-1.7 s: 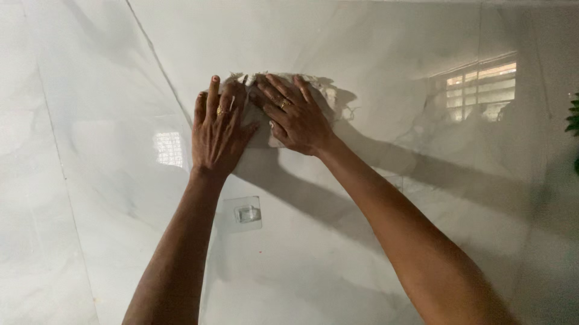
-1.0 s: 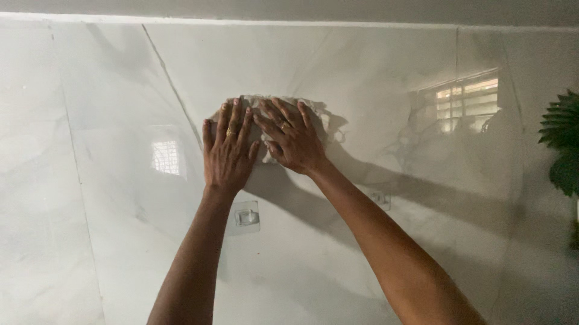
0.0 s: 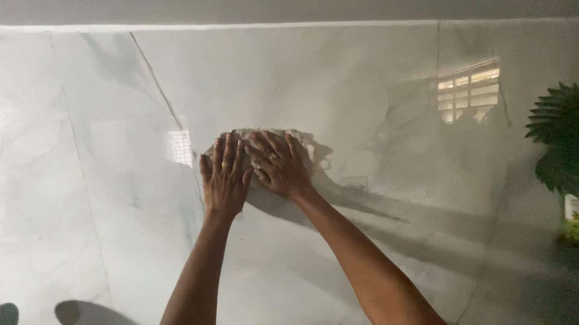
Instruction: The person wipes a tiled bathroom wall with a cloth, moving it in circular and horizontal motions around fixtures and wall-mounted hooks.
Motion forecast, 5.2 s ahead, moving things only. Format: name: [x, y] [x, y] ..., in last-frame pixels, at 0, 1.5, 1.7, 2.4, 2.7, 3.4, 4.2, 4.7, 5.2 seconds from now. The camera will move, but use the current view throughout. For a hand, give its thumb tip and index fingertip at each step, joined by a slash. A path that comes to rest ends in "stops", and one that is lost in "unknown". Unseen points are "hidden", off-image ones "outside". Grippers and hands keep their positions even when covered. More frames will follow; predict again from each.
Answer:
off-white cleaning cloth: [262, 157] [269, 181] [270, 189] [278, 237] [278, 228] [313, 125] [332, 134] [308, 192] [296, 238]
left hand: [252, 169]/[241, 140] [259, 195]/[250, 167] [263, 202]/[253, 176] [273, 263]/[258, 239] [273, 247]/[261, 222] [313, 142]/[306, 113] [330, 139]/[334, 115] [303, 200]/[303, 175] [284, 257]/[284, 232]
right hand: [256, 171]/[246, 146] [265, 195]/[256, 171] [268, 204]/[259, 181] [277, 258]/[262, 239] [281, 242]/[267, 225] [318, 137]/[310, 114] [334, 141]/[340, 118] [308, 201]/[309, 177] [298, 255]/[288, 232]

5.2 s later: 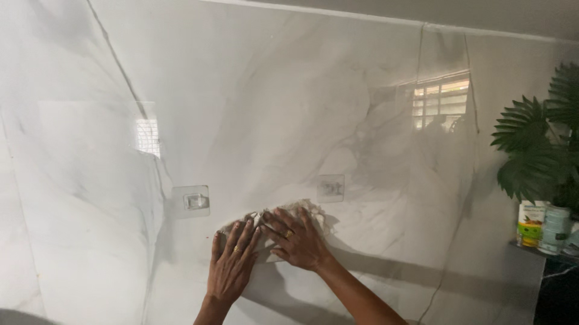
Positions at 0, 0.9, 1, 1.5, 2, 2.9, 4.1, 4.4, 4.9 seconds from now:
off-white cleaning cloth: [270, 233] [219, 128] [205, 126] [172, 159] [170, 169] [232, 108] [332, 117] [338, 130] [334, 158]
left hand: [256, 253]/[257, 227] [211, 145]/[210, 117] [192, 146]/[193, 114] [158, 185]/[148, 153] [165, 194]/[153, 165] [240, 131]/[219, 90] [336, 135]/[333, 101] [339, 148]/[342, 114] [332, 174]/[339, 143]
right hand: [271, 251]/[262, 226] [221, 145]/[215, 116] [207, 145]/[201, 113] [175, 181]/[155, 153] [181, 190]/[161, 165] [238, 126]/[230, 98] [337, 127]/[341, 104] [342, 144]/[349, 121] [339, 172]/[345, 150]

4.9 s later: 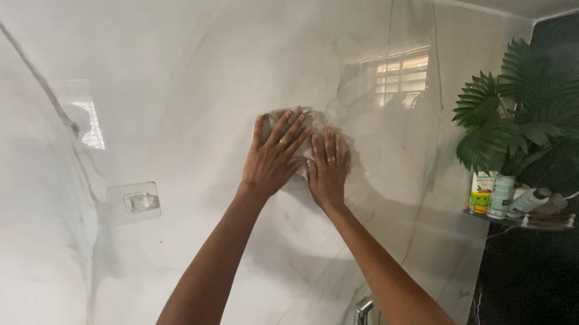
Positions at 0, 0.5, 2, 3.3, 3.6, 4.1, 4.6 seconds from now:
off-white cleaning cloth: [304, 144] [297, 167] [211, 251] [182, 272] [170, 257] [137, 228] [119, 240]
left hand: [303, 162]/[309, 128] [293, 176]/[302, 149] [208, 280]/[199, 254] [186, 303]/[169, 280] [177, 287]/[157, 263] [136, 250]/[117, 222] [113, 255]/[83, 228]
right hand: [310, 159]/[316, 135] [306, 176]/[312, 153] [221, 275]/[204, 247] [197, 289]/[170, 274] [180, 275]/[155, 253] [148, 247]/[121, 223] [152, 262]/[132, 251]

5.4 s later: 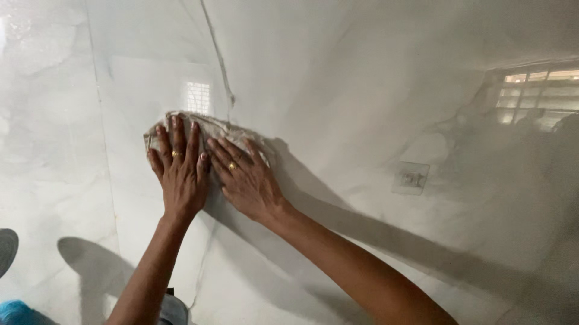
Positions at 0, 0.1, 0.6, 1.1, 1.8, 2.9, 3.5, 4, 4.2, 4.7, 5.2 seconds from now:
off-white cleaning cloth: [208, 146] [202, 129] [189, 38] [175, 5] [166, 69] [174, 195] [189, 227] stops
left hand: [204, 154]/[193, 124] [199, 136]/[189, 105] [182, 54]/[178, 14] [168, 17]/outside [158, 83]/[144, 51] [171, 210]/[148, 190] [190, 243]/[165, 224] [185, 243]/[164, 223] [184, 234]/[159, 222] [191, 223]/[155, 220] [193, 223]/[158, 217]
right hand: [223, 188]/[211, 154] [217, 172]/[205, 135] [198, 83]/[188, 41] [178, 52]/[173, 3] [176, 111]/[158, 73] [188, 228]/[170, 203] [209, 257]/[187, 236] [211, 256]/[189, 238] [210, 247]/[201, 239] [210, 248]/[200, 232] [211, 246]/[202, 232]

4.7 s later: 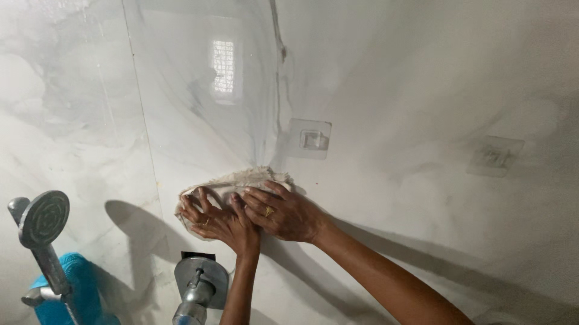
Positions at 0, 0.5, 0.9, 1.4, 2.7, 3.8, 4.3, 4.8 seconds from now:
off-white cleaning cloth: [232, 197] [234, 197] [235, 198] [235, 197] [334, 233] [417, 215] [419, 222] [416, 222]
left hand: [234, 194]/[198, 189] [237, 195]/[201, 186] [238, 196]/[202, 185] [237, 196]/[203, 186] [348, 243]/[336, 215] [423, 231]/[448, 200] [409, 221]/[438, 202] [398, 220]/[427, 194]
right hand: [255, 222]/[245, 205] [256, 220]/[247, 205] [255, 218]/[248, 207] [258, 222]/[248, 206] [356, 264]/[352, 251] [419, 248]/[427, 231] [389, 229]/[409, 204] [388, 225]/[410, 204]

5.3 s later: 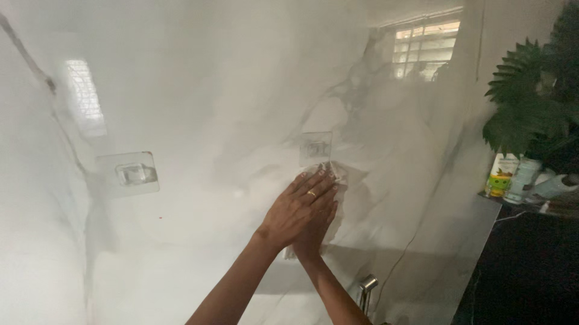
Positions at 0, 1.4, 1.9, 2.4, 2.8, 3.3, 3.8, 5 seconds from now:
off-white cleaning cloth: [317, 204] [355, 150] [386, 86] [427, 59] [439, 88] [415, 123] [358, 114] [368, 227]
left hand: [320, 210]/[335, 185] [326, 169]/[347, 147] [324, 168]/[343, 146] [328, 173]/[343, 147] [327, 171]/[343, 148] [327, 173]/[340, 147] [324, 168]/[334, 143] [318, 174]/[330, 151]
right hand: [288, 202]/[315, 182] [339, 147]/[356, 123] [373, 89]/[393, 63] [419, 49]/[443, 31] [437, 76]/[460, 68] [413, 112]/[433, 102] [342, 124]/[354, 98] [367, 223]/[385, 213]

